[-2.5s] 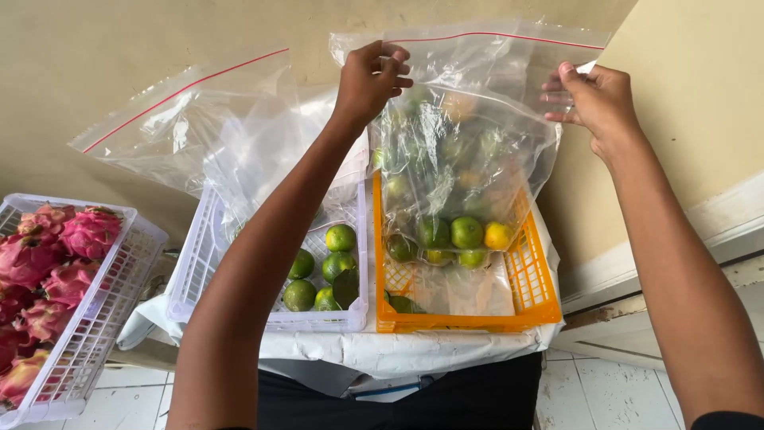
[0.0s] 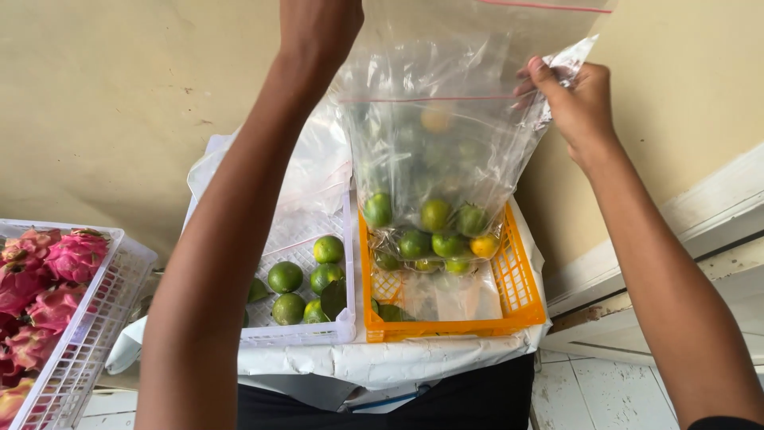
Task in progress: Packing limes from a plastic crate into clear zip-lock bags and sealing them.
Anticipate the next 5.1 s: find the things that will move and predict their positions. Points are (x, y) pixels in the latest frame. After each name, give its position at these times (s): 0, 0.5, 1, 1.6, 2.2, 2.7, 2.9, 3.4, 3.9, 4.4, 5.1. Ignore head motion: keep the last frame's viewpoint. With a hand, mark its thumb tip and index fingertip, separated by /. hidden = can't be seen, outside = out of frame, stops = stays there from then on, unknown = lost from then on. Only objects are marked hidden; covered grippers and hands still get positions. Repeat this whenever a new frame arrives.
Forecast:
zip-lock bag with three green limes: (448, 125) (446, 130) (433, 141) (432, 143) (436, 149) stops
clear zip-lock bag with red strip: (304, 173) (304, 173) (304, 173) (304, 173) (304, 173) (249, 175) (229, 169) (175, 165) (227, 179) (221, 204) (233, 216)
right hand: (532, 58)/(522, 76) (521, 74)/(518, 79) (427, 154)/(439, 101) (431, 148)/(446, 90) (331, 240)/(320, 218) (293, 260)/(278, 229) (294, 260)/(270, 209) (243, 191)/(234, 184) (284, 150)/(276, 139) (267, 179)/(277, 181) (260, 181)/(278, 193)

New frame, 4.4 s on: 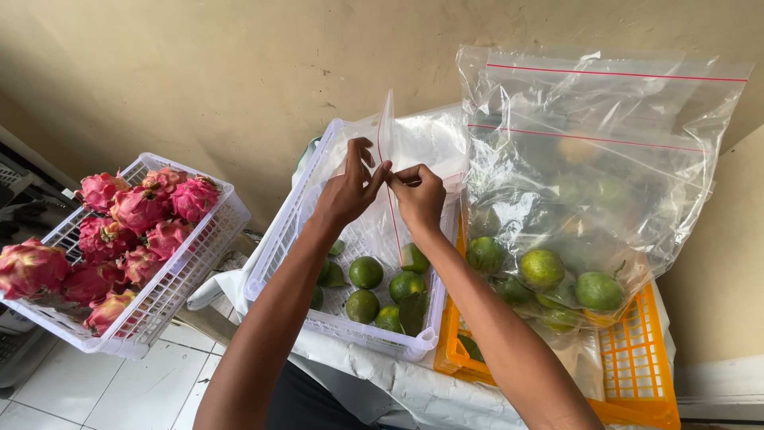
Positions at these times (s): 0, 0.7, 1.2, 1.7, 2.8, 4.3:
clear zip-lock bag with red strip: (370, 185) (372, 200) (373, 200) (378, 173) (375, 185) (389, 190)
left hand: (390, 165)/(372, 150) (367, 154)/(377, 153) (385, 192)/(380, 176) (366, 170)/(363, 142) (362, 175)/(365, 170) (378, 180)/(378, 173)
right hand: (386, 173)/(394, 177) (379, 173)/(390, 189) (395, 180)/(406, 172) (396, 175)/(428, 152) (401, 182)/(402, 182) (404, 185)/(411, 177)

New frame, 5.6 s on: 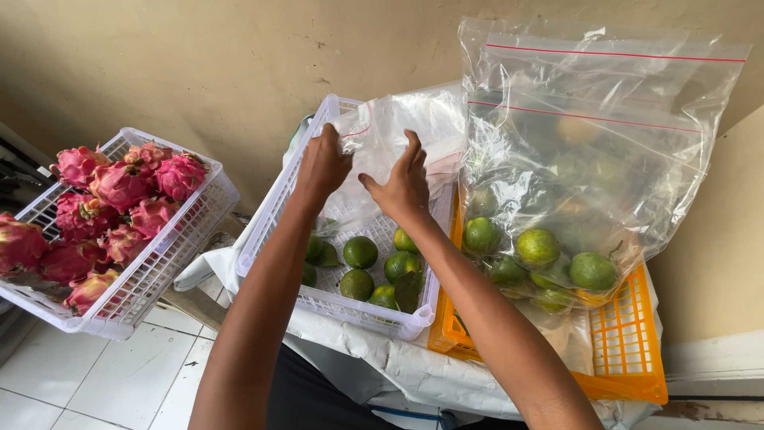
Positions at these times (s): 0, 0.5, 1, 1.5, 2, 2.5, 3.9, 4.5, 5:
clear zip-lock bag with red strip: (368, 167) (380, 163) (386, 158) (381, 165) (375, 173) (379, 173) (367, 190) (369, 201) (365, 213)
left hand: (346, 155)/(336, 144) (375, 163)/(366, 148) (371, 164)/(362, 146) (363, 167)/(367, 142) (351, 165)/(350, 149) (381, 167)/(371, 153) (327, 185)/(334, 174) (333, 191)/(343, 170) (364, 198)/(355, 181)
right hand: (364, 176)/(407, 135) (410, 161)/(423, 144) (419, 162)/(428, 140) (400, 174)/(419, 144) (400, 171)/(416, 151) (392, 158)/(409, 155) (405, 197)/(401, 181) (406, 200)/(400, 190) (389, 194)/(398, 190)

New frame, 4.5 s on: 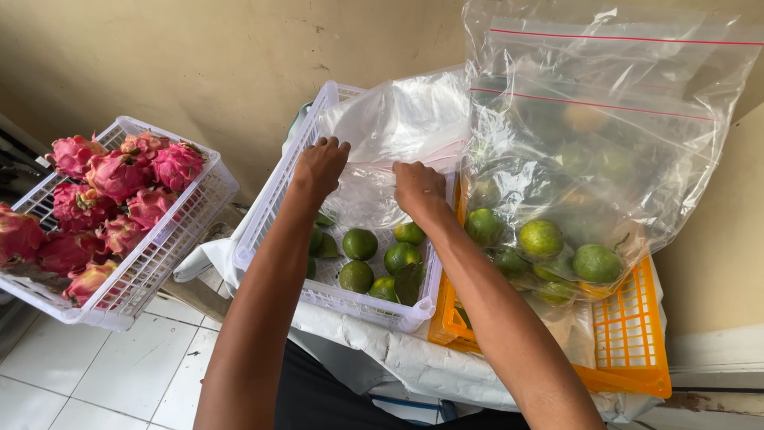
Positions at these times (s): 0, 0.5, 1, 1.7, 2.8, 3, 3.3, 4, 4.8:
clear zip-lock bag with red strip: (368, 191) (363, 203) (365, 197) (366, 201) (367, 209) stops
yellowish green lime: (409, 231) (409, 231) (406, 228) (402, 225) (398, 154) (396, 159) (398, 164) (402, 166) (417, 130)
left hand: (331, 181)/(340, 159) (362, 188)/(353, 170) (341, 179)/(329, 175) (370, 189)/(347, 173) (379, 194)/(359, 179) (378, 194)/(360, 178) (378, 195)/(361, 177) (377, 194)/(362, 177) (372, 176)/(360, 188)
right hand: (406, 190)/(400, 180) (388, 184)/(397, 180) (397, 223)/(404, 222) (372, 227)/(402, 202) (385, 129)/(395, 138) (387, 130)/(391, 141) (407, 135)/(388, 145) (407, 133)/(395, 146) (443, 113)/(392, 125)

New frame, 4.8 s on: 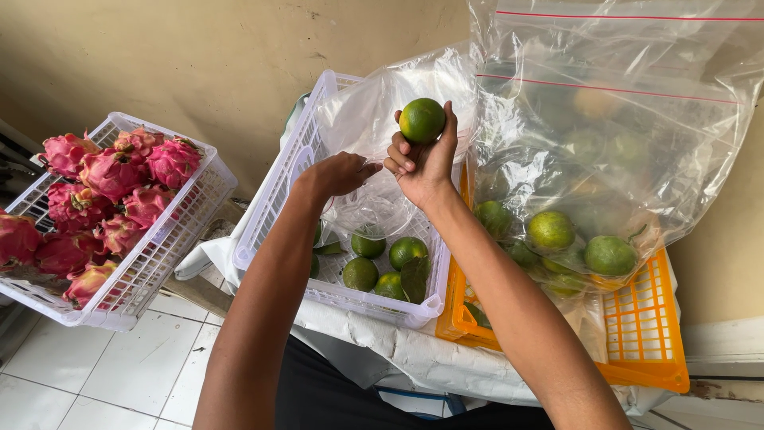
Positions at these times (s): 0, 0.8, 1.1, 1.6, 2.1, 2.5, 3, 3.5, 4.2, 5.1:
clear zip-lock bag with red strip: (370, 207) (367, 203) (365, 206) (369, 207) (384, 192) (385, 190) (370, 205) (366, 206) (364, 207) (359, 209)
yellowish green lime: (423, 121) (372, 172) (372, 190) stops
green lime: (368, 241) (368, 241) (368, 241) (368, 241) (363, 240) (359, 239) (355, 156) (383, 157) (396, 166) (361, 169)
left hand: (376, 169)/(363, 181) (360, 164)/(348, 177) (359, 170)/(352, 180) (379, 191)/(360, 178) (366, 193)/(360, 169) (364, 189)/(362, 166) (363, 191)/(364, 173) (371, 193)/(361, 178) (370, 191)/(365, 177) (362, 208)/(357, 186)
right hand: (450, 101)/(396, 115) (372, 198)/(366, 155) (389, 205)/(370, 171) (391, 204)/(377, 175) (347, 226)/(347, 231) (371, 229)/(357, 231) (335, 180)/(337, 143) (384, 121)/(379, 138) (406, 133)/(362, 120) (346, 183)/(358, 152)

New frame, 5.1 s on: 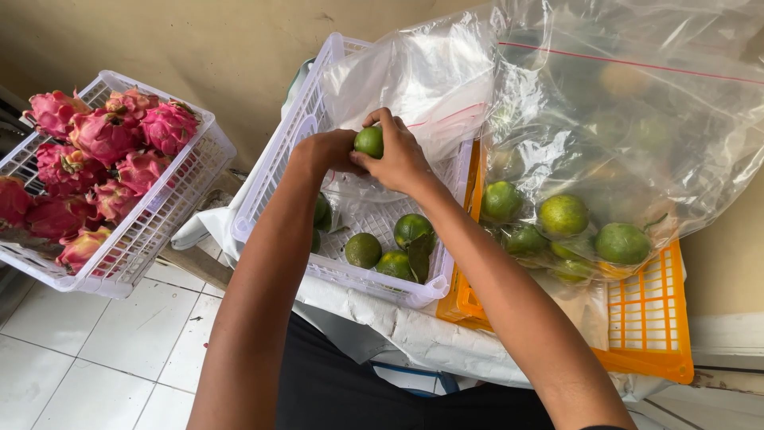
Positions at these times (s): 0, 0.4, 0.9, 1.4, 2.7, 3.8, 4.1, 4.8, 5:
clear zip-lock bag with red strip: (364, 185) (370, 186) (370, 187) (368, 194) (385, 166) (389, 164) (375, 181) stops
green lime: (370, 142) (359, 121) (361, 128) (365, 169) (400, 167) stops
dark green lime: (320, 210) (320, 210) (320, 210) (320, 210) (320, 204) (328, 204) (404, 103) (412, 118) (406, 125)
left hand: (368, 184)/(363, 161) (363, 197)/(354, 165) (357, 211)/(353, 183) (342, 195)/(347, 165) (362, 175)/(358, 151) (348, 168)/(352, 158) (372, 183)/(358, 160) (377, 182)/(359, 159) (378, 182)/(359, 160)
right hand: (353, 157)/(368, 124) (343, 143)/(367, 101) (336, 144)/(357, 125) (358, 196)/(369, 156) (332, 202)/(323, 206) (341, 225)/(323, 187) (405, 111)/(392, 79) (414, 79)/(398, 106) (396, 95)/(395, 107)

